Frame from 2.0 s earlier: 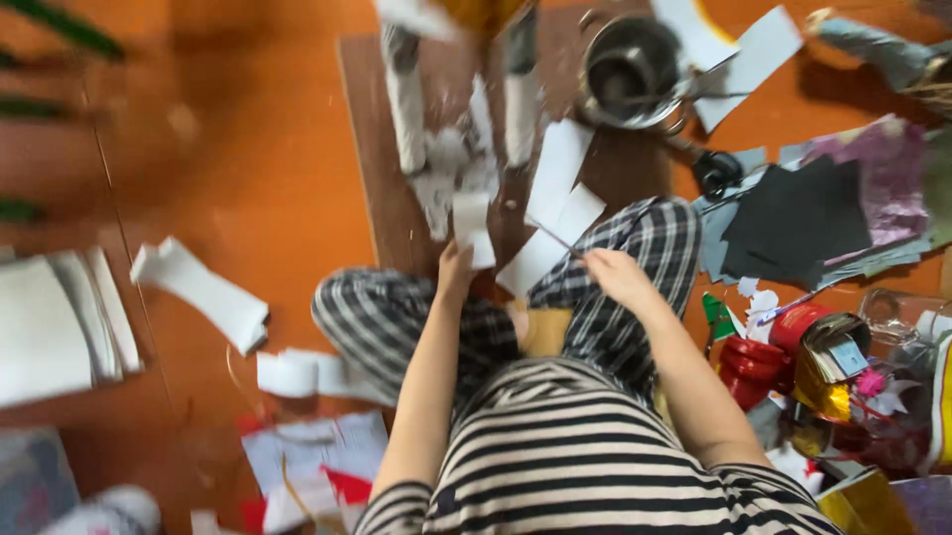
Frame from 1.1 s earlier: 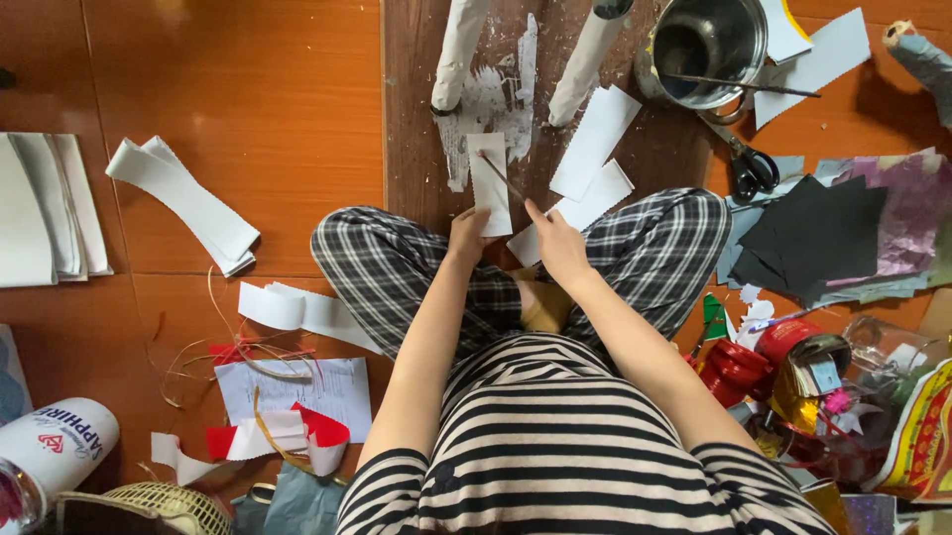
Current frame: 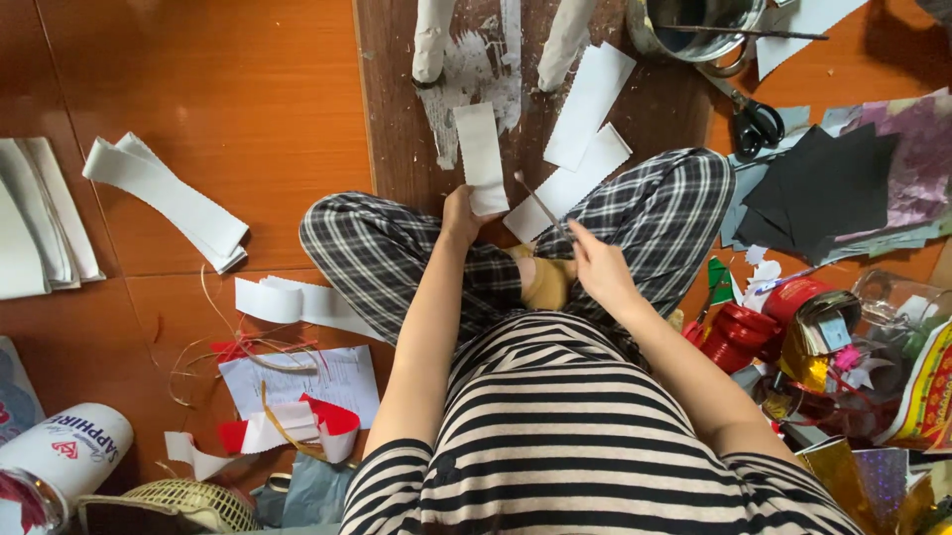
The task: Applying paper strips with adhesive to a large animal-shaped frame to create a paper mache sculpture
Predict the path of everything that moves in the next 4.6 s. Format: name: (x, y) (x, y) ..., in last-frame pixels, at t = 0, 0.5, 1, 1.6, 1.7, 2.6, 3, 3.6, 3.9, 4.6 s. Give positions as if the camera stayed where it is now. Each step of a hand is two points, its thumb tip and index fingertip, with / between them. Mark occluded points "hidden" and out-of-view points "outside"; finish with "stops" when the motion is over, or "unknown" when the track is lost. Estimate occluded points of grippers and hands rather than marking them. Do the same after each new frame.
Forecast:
white paper strip: (480, 158) (480, 165) (483, 168) (493, 139) (489, 139) (566, 142) (564, 175) (588, 158) (622, 156) hidden
thin wooden glue stick: (541, 204) (508, 163) (537, 154) (578, 219) (633, 172) (809, 90) stops
left hand: (474, 177)/(470, 181) (473, 184)/(472, 186) (491, 200)/(479, 186) (464, 136)/(478, 130) (459, 137)/(476, 127) (508, 142)/(538, 146) (532, 178)/(528, 139) (480, 139)/(482, 116) (476, 118)/(477, 102) unknown
right hand: (576, 249)/(563, 222) (537, 208)/(522, 176) (553, 188)/(537, 163) (580, 231)/(567, 201) (625, 197)/(615, 170) (581, 123)/(576, 130) (585, 166)/(581, 174) (647, 145)/(645, 147) (683, 130)/(694, 126) unknown

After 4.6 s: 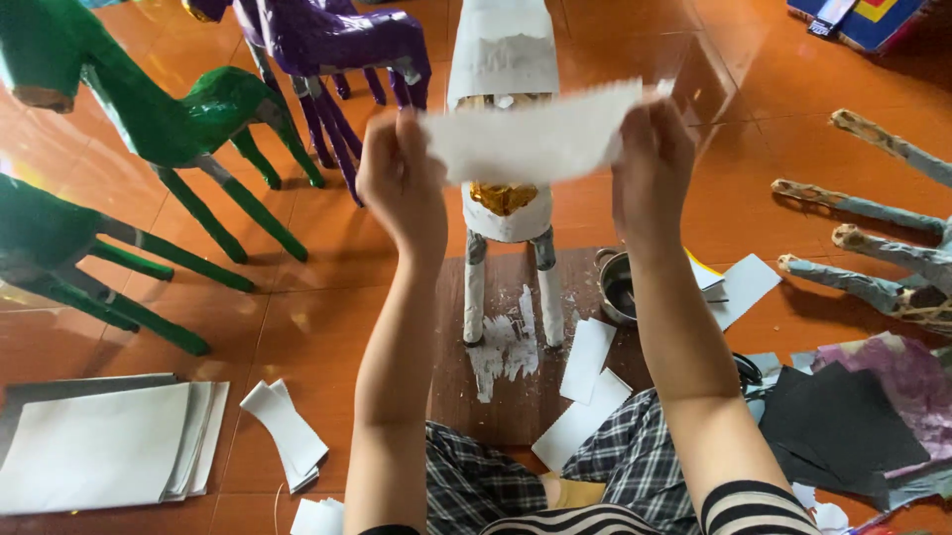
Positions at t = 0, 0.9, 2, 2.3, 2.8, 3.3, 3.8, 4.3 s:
white paper strip: (528, 138) (504, 88) (514, 86) (507, 87) (513, 99) stops
left hand: (399, 112)/(424, 134) (427, 60)/(450, 82) (399, 111)/(422, 59) (413, 130)/(451, 95) (381, 202)/(399, 170) (476, 404)/(479, 402) (437, 344)/(447, 348) (434, 241)/(428, 208)
right hand: (629, 107)/(639, 142) (561, 80)/(551, 102) (571, 100)/(571, 44) (562, 98)/(543, 44) (590, 185)/(595, 145) (547, 423)/(555, 414) (538, 308)/(530, 305) (523, 132)/(528, 117)

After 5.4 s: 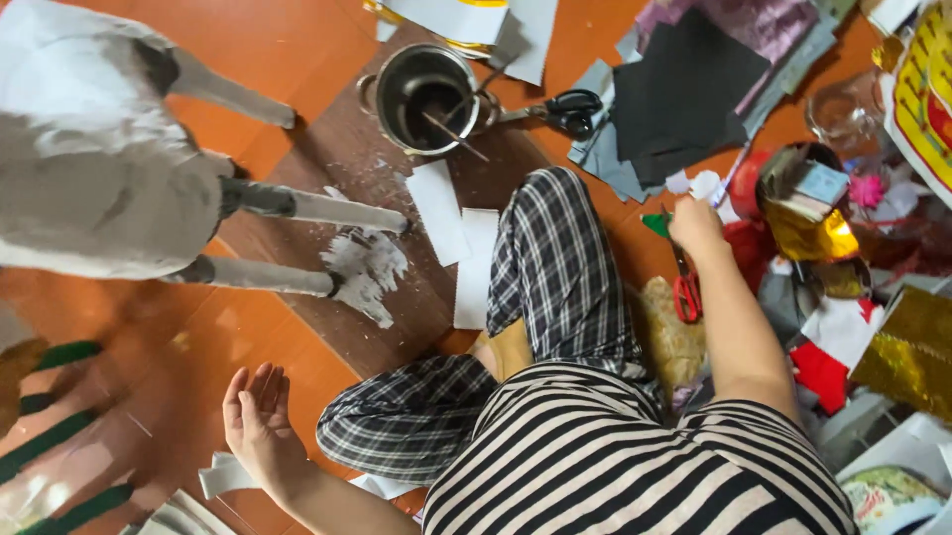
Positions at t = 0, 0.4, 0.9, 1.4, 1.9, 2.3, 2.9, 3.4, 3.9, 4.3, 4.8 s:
red-handled scissors: (683, 276) (681, 266) (671, 244) (205, 253) (80, 263) (77, 256) (130, 257) (560, 189) (612, 228) (646, 255) (683, 283)
left hand: (240, 393)/(243, 373) (255, 359)/(259, 340) (228, 378)/(235, 357) (107, 400)/(23, 370) (31, 415)/outside (22, 410)/outside (22, 418)/outside (270, 323)/(255, 309) (462, 301)/(457, 298) (480, 287)/(478, 283) (474, 287)/(471, 281)
right hand: (679, 218)/(681, 215) (685, 287)/(690, 282) (660, 249)/(653, 221) (236, 241)/(222, 219) (107, 280)/(113, 243) (107, 269)/(117, 227) (132, 248)/(149, 227) (557, 172)/(571, 152) (683, 225)/(684, 216) (540, 250)/(537, 246) (511, 263)/(501, 257)

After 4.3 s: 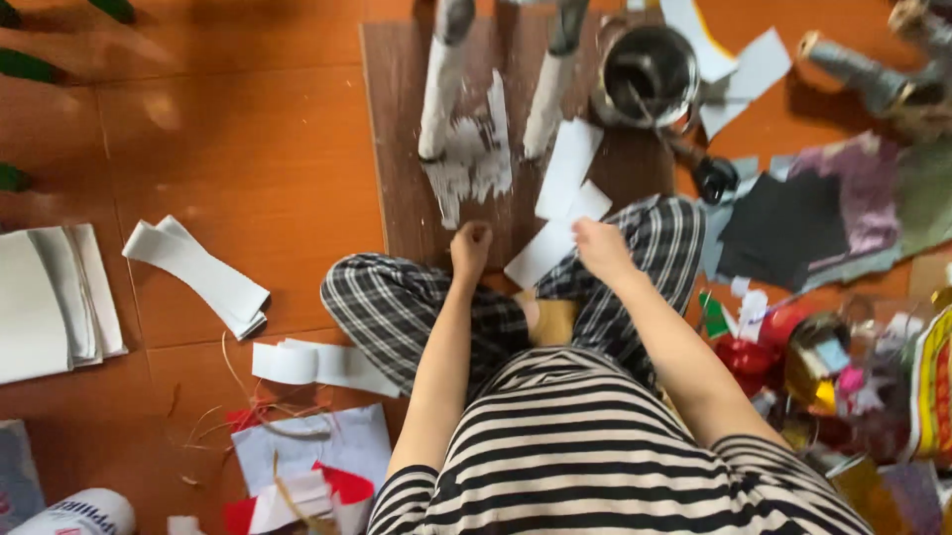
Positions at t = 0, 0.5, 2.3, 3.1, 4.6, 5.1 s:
long white paper strip with serrated edge: (553, 241) (553, 241) (520, 171) (449, 180) (442, 174) (445, 170)
thin wooden glue stick: (644, 110) hidden (643, 76) (451, 175) (528, 236) (433, 136)
thin dark wooden stick: (699, 100) hidden (651, 72) (456, 173) (533, 235) (431, 117)
red-handled scissors: (676, 286) (670, 326) stops
left hand: (488, 230)/(487, 225) (486, 226)/(485, 219) (481, 186)/(482, 161) (453, 212)/(440, 200) (443, 206)/(444, 212) (446, 203)/(445, 209)
right hand: (578, 234)/(574, 229) (533, 228)/(526, 217) (635, 90)/(632, 91) (491, 213)/(485, 187) (540, 260)/(546, 257) (466, 174)/(464, 164)

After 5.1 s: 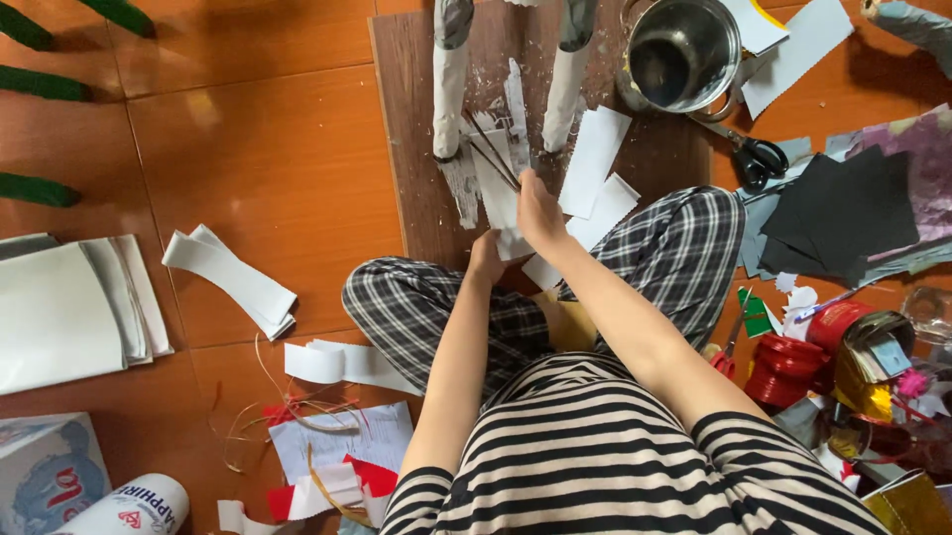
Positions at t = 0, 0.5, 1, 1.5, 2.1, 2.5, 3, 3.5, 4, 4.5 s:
long white paper strip with serrated edge: (500, 193) (504, 195) (512, 189) (498, 181) (501, 181) (527, 171) (480, 150) outside outside outside
thin wooden glue stick: (494, 165) (511, 167) (511, 161) (539, 249) (686, 81) (714, 103) stops
thin dark wooden stick: (492, 147) (516, 153) (513, 144) (550, 264) (703, 81) (741, 101) stops
left hand: (499, 225)/(497, 228) (504, 226)/(505, 227) (508, 220)/(504, 225) (516, 235)/(504, 208) (495, 195)/(500, 191) (499, 168)/(515, 187) (431, 163)/(441, 58) outside outside outside
right hand: (522, 198)/(520, 189) (539, 195)/(539, 188) (537, 188)/(540, 183) (573, 299)/(578, 287) (696, 123)/(698, 123) (568, 178)/(537, 172) (632, 138)/(611, 137) outside outside outside

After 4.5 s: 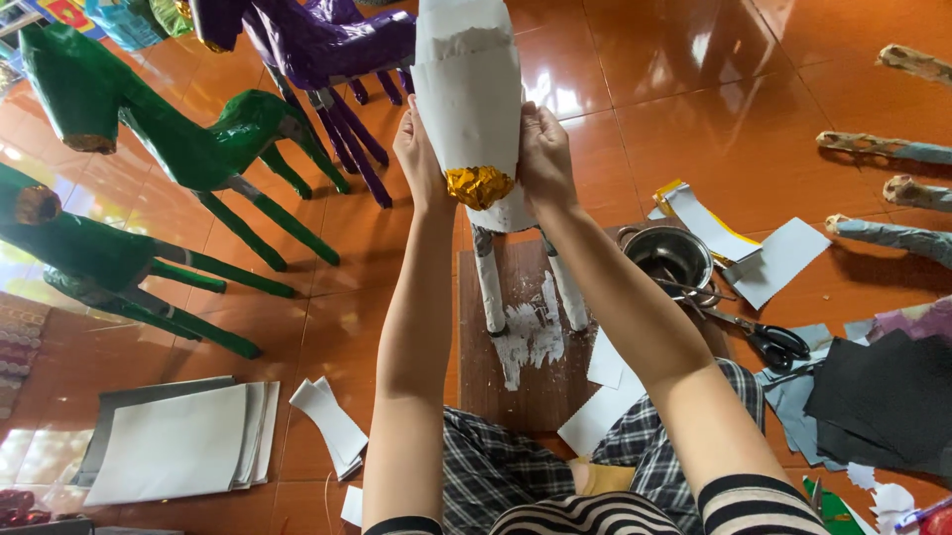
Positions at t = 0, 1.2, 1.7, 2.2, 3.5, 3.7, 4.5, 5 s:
long white paper strip with serrated edge: (473, 131) (459, 124) (470, 130) (471, 118) (468, 168) stops
white paper strip: (607, 358) (607, 358) (607, 358) (607, 358) (607, 358) (602, 331) (558, 351) (549, 341)
thin wooden glue stick: (684, 293) (684, 293) (684, 293) (684, 293) (684, 293) (684, 293) (677, 281) (682, 266)
thin dark wooden stick: (696, 290) (696, 290) (696, 290) (696, 290) (696, 290) (696, 290) (680, 274) (684, 261)
left hand: (413, 99)/(434, 130) (460, 120)/(471, 118) (456, 128)/(466, 121) (407, 101)/(466, 84) (528, 420)/(532, 419) (548, 394)/(554, 396) (554, 401)/(552, 393) (545, 384)/(544, 385)
right hand: (528, 103)/(508, 118) (521, 102)/(500, 118) (507, 117)/(498, 117) (561, 79)/(530, 76) (584, 394)/(591, 380) (600, 379)/(604, 379) (701, 315)/(707, 288) (704, 289)/(707, 291)

